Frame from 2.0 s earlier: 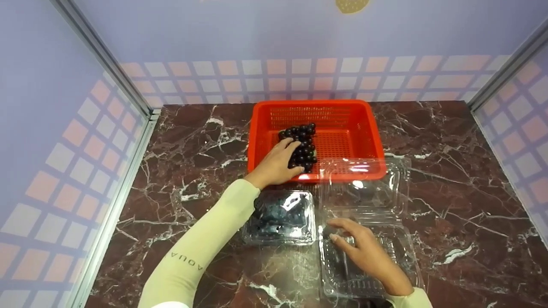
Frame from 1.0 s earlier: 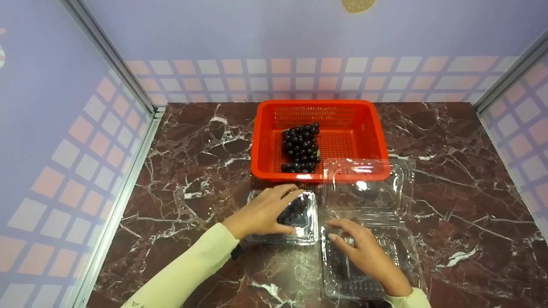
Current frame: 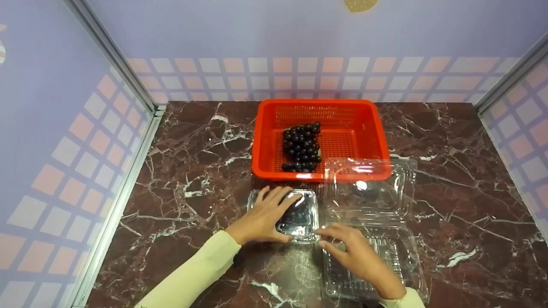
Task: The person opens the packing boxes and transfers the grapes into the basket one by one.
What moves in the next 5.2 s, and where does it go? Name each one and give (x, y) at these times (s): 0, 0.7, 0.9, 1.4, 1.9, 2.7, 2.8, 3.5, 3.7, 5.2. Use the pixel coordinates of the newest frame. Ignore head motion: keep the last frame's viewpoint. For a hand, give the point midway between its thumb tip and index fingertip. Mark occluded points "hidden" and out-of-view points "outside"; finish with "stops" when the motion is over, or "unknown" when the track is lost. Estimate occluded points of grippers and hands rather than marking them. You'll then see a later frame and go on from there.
right hand: (313, 234) (300, 246) (300, 246) (293, 246) (291, 248) (291, 249) (292, 249) (291, 247) (290, 248) (290, 257)

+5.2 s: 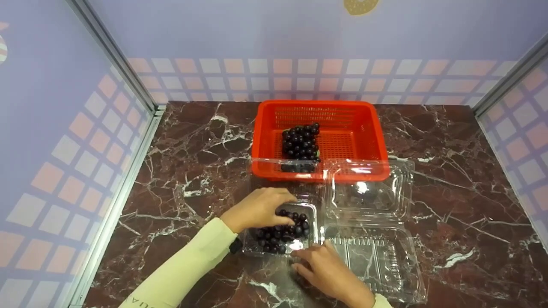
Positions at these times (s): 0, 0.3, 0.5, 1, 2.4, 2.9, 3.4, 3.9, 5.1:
bunch of dark purple grapes: (282, 231) (282, 231) (283, 232) (284, 233) (290, 210) (291, 194) (296, 173) (299, 149) (287, 109)
left hand: (293, 208) (288, 219) (286, 226) (288, 230) (289, 204) (290, 189) (291, 168) (293, 143) (285, 102)
right hand: (289, 256) (289, 258) (288, 259) (288, 258) (293, 255) (302, 239) (312, 229) (317, 225) (320, 225)

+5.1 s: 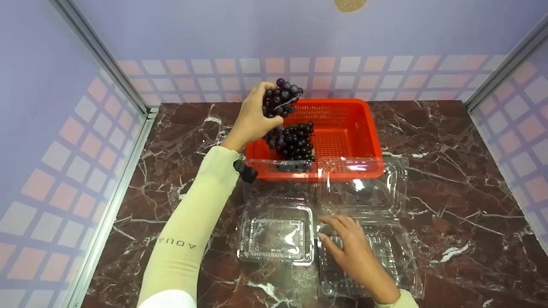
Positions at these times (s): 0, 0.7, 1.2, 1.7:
bunch of dark purple grapes: (279, 109) (276, 120) (276, 138) (276, 138)
left hand: (277, 102) (272, 110) (275, 111) (277, 116)

